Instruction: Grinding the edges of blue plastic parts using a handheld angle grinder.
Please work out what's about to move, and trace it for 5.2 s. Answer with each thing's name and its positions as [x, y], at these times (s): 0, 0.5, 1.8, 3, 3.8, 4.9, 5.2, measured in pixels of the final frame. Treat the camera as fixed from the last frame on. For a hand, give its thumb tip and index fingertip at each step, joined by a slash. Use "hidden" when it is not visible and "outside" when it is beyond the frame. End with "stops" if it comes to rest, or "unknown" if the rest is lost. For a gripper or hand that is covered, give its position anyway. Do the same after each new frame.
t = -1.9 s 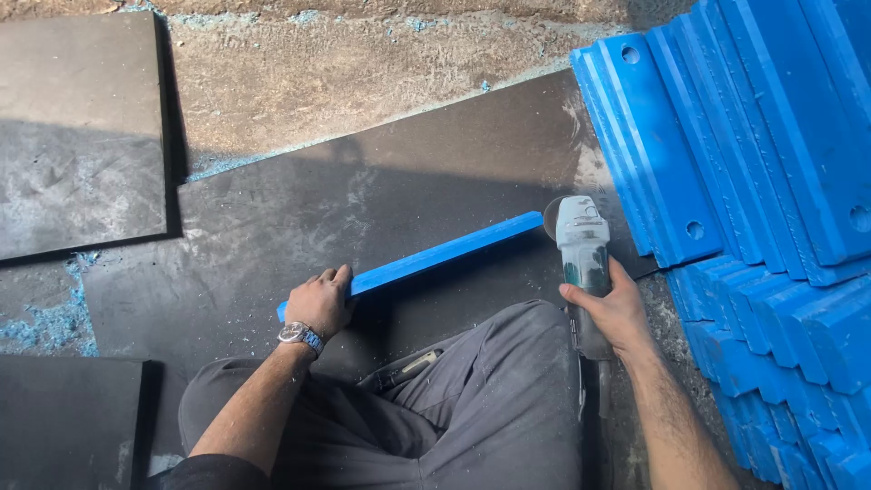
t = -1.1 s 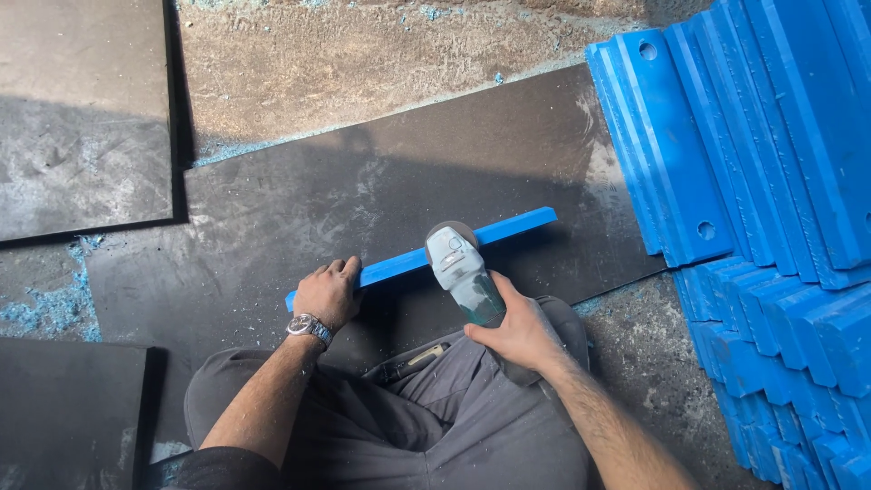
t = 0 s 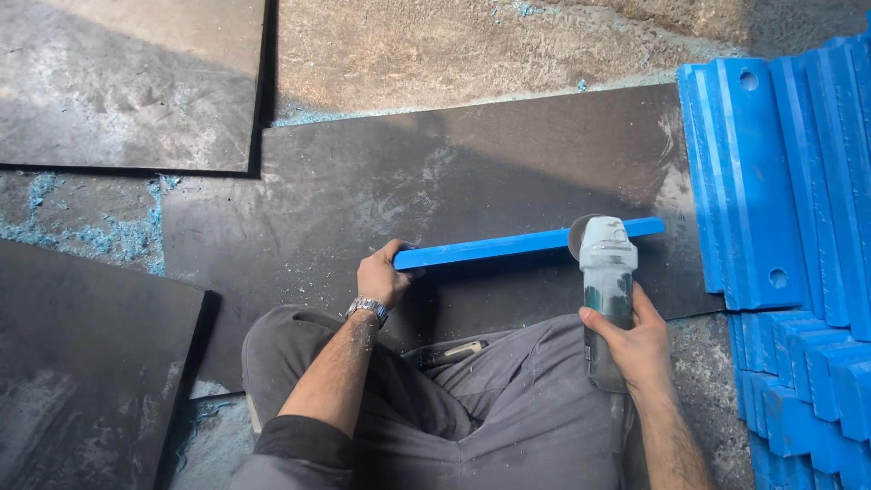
white and green angle grinder: [607, 289] [477, 297] [484, 300] [527, 298] [721, 344] [674, 418] [658, 443]
blue plastic plate with two holes: [528, 244] [530, 245] [536, 244] [520, 241] [515, 243] [524, 305] [518, 326]
left hand: [417, 269]/[410, 250] [400, 281]/[410, 252] [401, 284]/[406, 249] [435, 264]/[432, 246] [496, 249]/[502, 229] [518, 341]/[528, 313] [508, 360]/[526, 341]
right hand: [584, 315]/[612, 279] [468, 336]/[501, 279] [475, 343]/[506, 286] [513, 329]/[541, 281] [704, 358]/[706, 348] unknown

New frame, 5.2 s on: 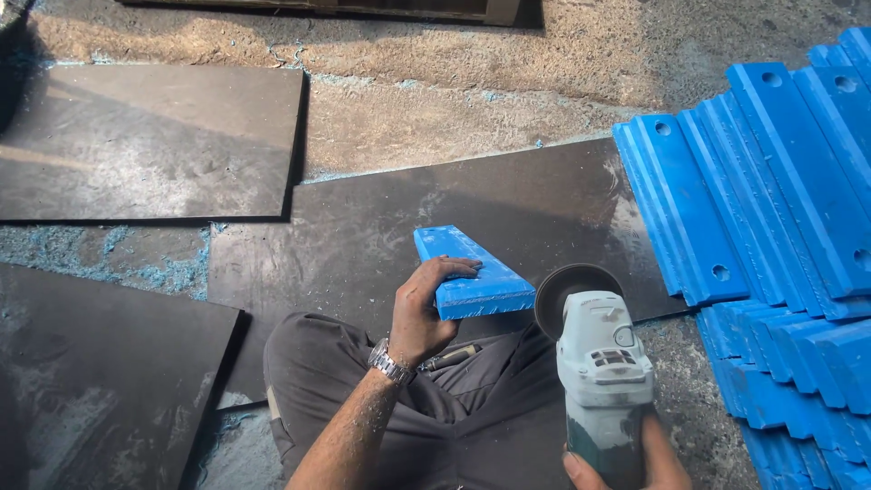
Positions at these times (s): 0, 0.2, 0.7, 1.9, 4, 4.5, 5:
white and green angle grinder: [603, 388] [602, 386] [569, 392] [537, 407] hidden hidden [637, 381]
blue plastic plate with two holes: [467, 267] [464, 267] [457, 266] [456, 269] [464, 275] [460, 267] [461, 162]
left hand: [465, 300]/[470, 272] [464, 301]/[468, 274] [468, 302]/[468, 275] [485, 313]/[470, 281] [494, 342]/[478, 305] [465, 315]/[460, 277] [457, 151]/[438, 118]
right hand: [575, 456]/[623, 385] [572, 454]/[623, 383] [547, 464]/[597, 384] [524, 480]/[570, 387] unknown

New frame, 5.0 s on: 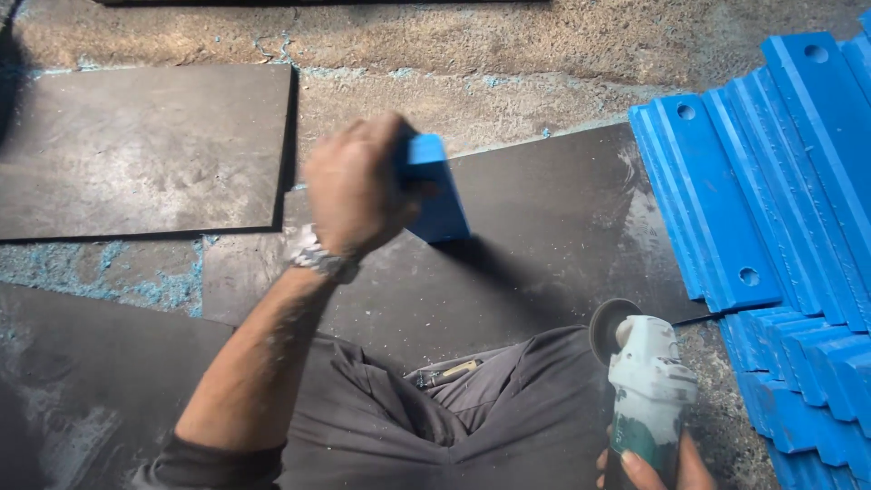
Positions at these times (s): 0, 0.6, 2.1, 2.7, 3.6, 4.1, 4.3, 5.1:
white and green angle grinder: [646, 406] [651, 306] [502, 274] [591, 273] [472, 299] [552, 295] [480, 306] [470, 302]
blue plastic plate with two holes: [433, 191] [468, 257] [450, 261] [488, 258] [531, 256] stops
left hand: [428, 177]/[401, 143] [377, 288]/[363, 270] [380, 284]/[386, 266] [425, 281]/[424, 266] [421, 289]/[422, 266] stops
right hand: [624, 460]/[633, 414] [628, 331]/[650, 300] [497, 308]/[526, 260] [573, 298]/[601, 265] [466, 335]/[495, 286] [532, 323]/[558, 292] [466, 339]/[500, 292] [454, 336]/[484, 289]

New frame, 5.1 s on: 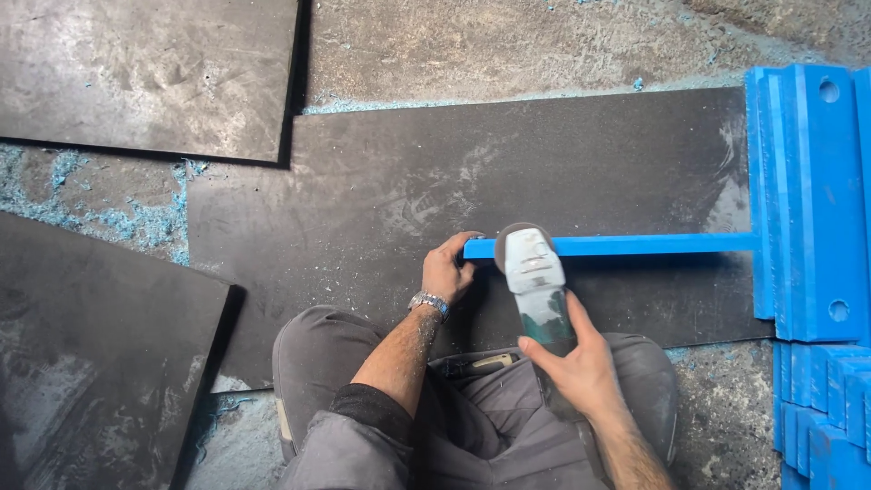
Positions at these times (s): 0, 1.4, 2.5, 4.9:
white and green angle grinder: [540, 302] [514, 307] [546, 305] [630, 437]
blue plastic plate with two holes: [611, 246] [609, 248] [479, 253] [471, 335]
left hand: [470, 262]/[477, 234] [476, 261]/[477, 237] [418, 267]/[423, 241] [465, 375]/[480, 357]
right hand: [519, 342]/[557, 287] [502, 347]/[535, 294] [533, 342]/[561, 289] outside/[661, 417]

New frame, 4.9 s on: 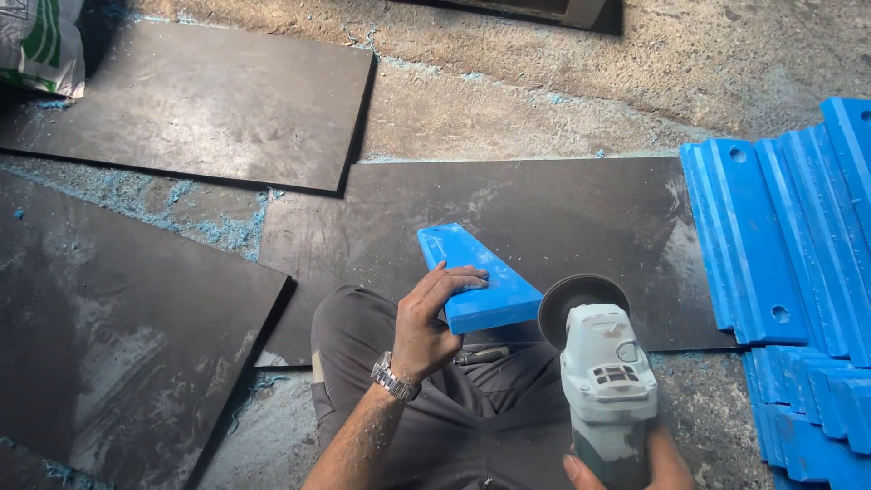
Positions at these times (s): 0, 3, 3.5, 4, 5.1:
white and green angle grinder: [608, 397] hidden hidden [666, 404] [591, 313]
blue plastic plate with two holes: [476, 275] [481, 283] [476, 288] [445, 313] [469, 263]
left hand: [473, 312]/[482, 284] [502, 348]/[491, 307] [499, 357]/[491, 316] [396, 327]/[417, 333] [466, 274]/[448, 261]

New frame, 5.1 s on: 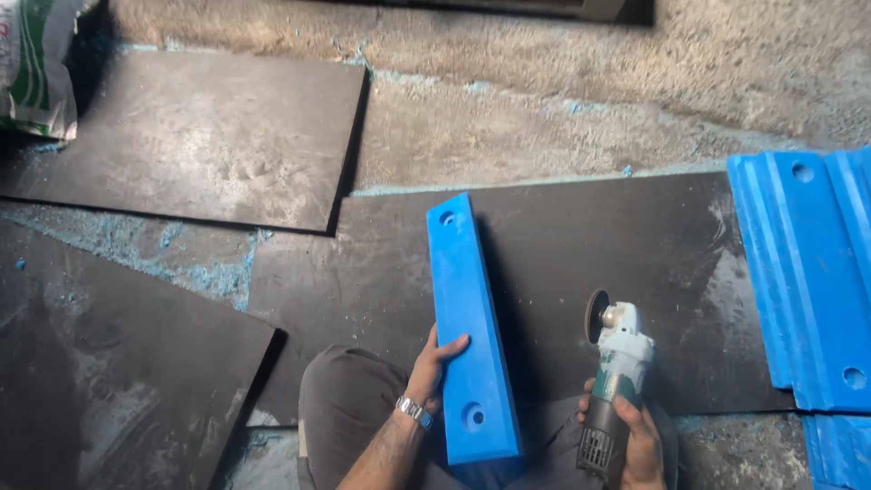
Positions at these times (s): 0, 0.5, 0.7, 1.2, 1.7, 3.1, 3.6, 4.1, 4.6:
white and green angle grinder: [615, 381] [639, 431] [612, 474] outside [659, 420] hidden hidden [658, 371] outside
blue plastic plate with two holes: [470, 324] [483, 323] [490, 315] [498, 317] [513, 321] [498, 315] outside outside hidden
left hand: [464, 343]/[449, 317] [462, 347]/[476, 315] [469, 342]/[481, 313] [471, 354]/[480, 311] [476, 368]/[490, 319] [498, 363]/[490, 323] outside/[619, 15] [548, 298]/[552, 301] [740, 421]/[720, 412]
right hand: [621, 402]/[599, 381] outside/[631, 433] unknown

